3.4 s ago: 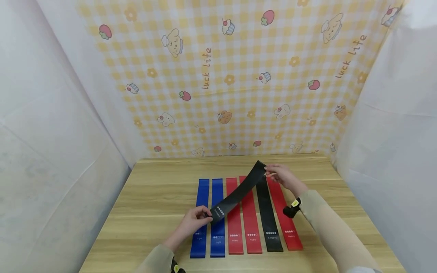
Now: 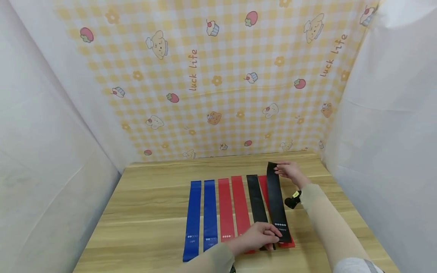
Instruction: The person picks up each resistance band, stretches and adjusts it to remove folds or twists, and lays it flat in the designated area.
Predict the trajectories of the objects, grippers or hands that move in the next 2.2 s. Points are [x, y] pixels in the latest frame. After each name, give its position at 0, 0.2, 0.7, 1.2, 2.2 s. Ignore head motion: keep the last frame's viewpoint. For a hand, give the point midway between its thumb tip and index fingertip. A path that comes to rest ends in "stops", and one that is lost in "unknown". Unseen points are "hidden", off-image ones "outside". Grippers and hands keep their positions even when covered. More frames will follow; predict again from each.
black resistance band: [276, 200] [279, 200] [286, 201] [289, 203] [290, 206]
left hand: [280, 241] [287, 241] [299, 242] [303, 243] [306, 245]

